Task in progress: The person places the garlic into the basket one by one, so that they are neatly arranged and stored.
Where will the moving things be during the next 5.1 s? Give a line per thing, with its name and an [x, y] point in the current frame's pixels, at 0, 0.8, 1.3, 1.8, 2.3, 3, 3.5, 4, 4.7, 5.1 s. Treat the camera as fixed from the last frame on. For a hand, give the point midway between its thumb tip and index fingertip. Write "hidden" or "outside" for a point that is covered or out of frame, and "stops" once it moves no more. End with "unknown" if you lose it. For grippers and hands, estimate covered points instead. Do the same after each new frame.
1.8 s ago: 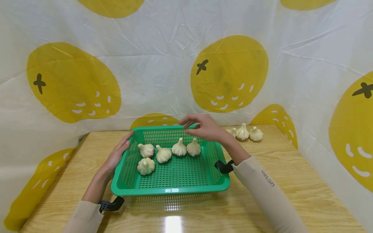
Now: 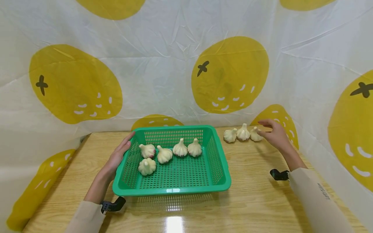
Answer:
white garlic bulb: [256, 135] [256, 135] [256, 135] [257, 136] [258, 136] [254, 137] [251, 136] [245, 136] [239, 139] [237, 140]
right hand: [262, 127] [260, 130] [258, 131] [259, 132] [262, 131] [259, 132] [253, 132] [248, 132] [242, 134] [240, 135]

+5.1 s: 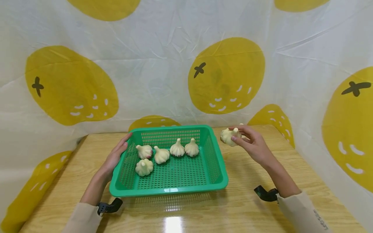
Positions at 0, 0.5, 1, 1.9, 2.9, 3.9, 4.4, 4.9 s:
white garlic bulb: [232, 137] [229, 139] [227, 139] [224, 140] [201, 136] [165, 150] [163, 162] [162, 168]
right hand: [236, 134] [234, 135] [232, 136] [229, 138] [204, 133] [165, 146] [161, 162] [159, 167]

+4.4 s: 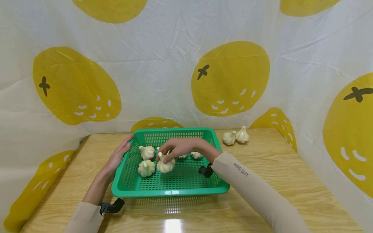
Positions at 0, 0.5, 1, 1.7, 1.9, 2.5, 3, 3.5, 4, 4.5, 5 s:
right hand: [163, 164] [161, 168] [162, 166] [163, 165] [163, 165] [165, 165] [167, 162] [174, 151] [201, 135] [232, 124] [249, 127]

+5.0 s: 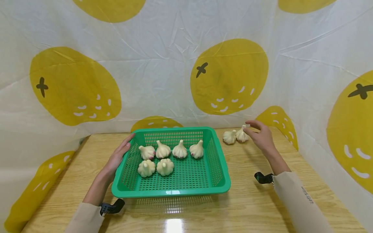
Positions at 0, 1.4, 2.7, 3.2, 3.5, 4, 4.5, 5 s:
white garlic bulb: [242, 135] [242, 135] [246, 137] [244, 136] [240, 135] [228, 135] [215, 132] [200, 134]
right hand: [249, 126] [245, 130] [249, 132] [248, 131] [244, 130] [231, 129] [217, 129] [201, 131]

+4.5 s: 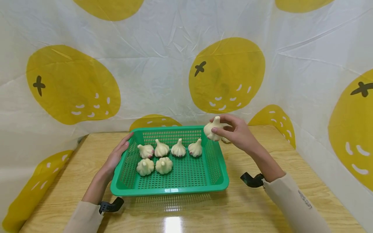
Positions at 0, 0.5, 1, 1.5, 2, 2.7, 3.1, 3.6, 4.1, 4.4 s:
white garlic bulb: [213, 131] [199, 132] [187, 136] [182, 145] [181, 153] [182, 163] [182, 164] stops
right hand: [216, 127] [200, 130] [187, 135] [183, 145] [181, 153] [181, 162] stops

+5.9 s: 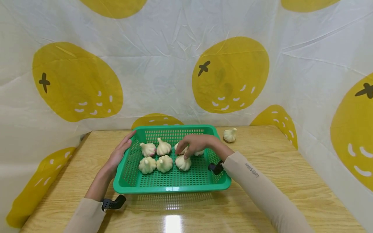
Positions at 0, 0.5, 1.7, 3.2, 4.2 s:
right hand: [183, 157] [188, 147] [231, 123] [240, 127] [235, 133]

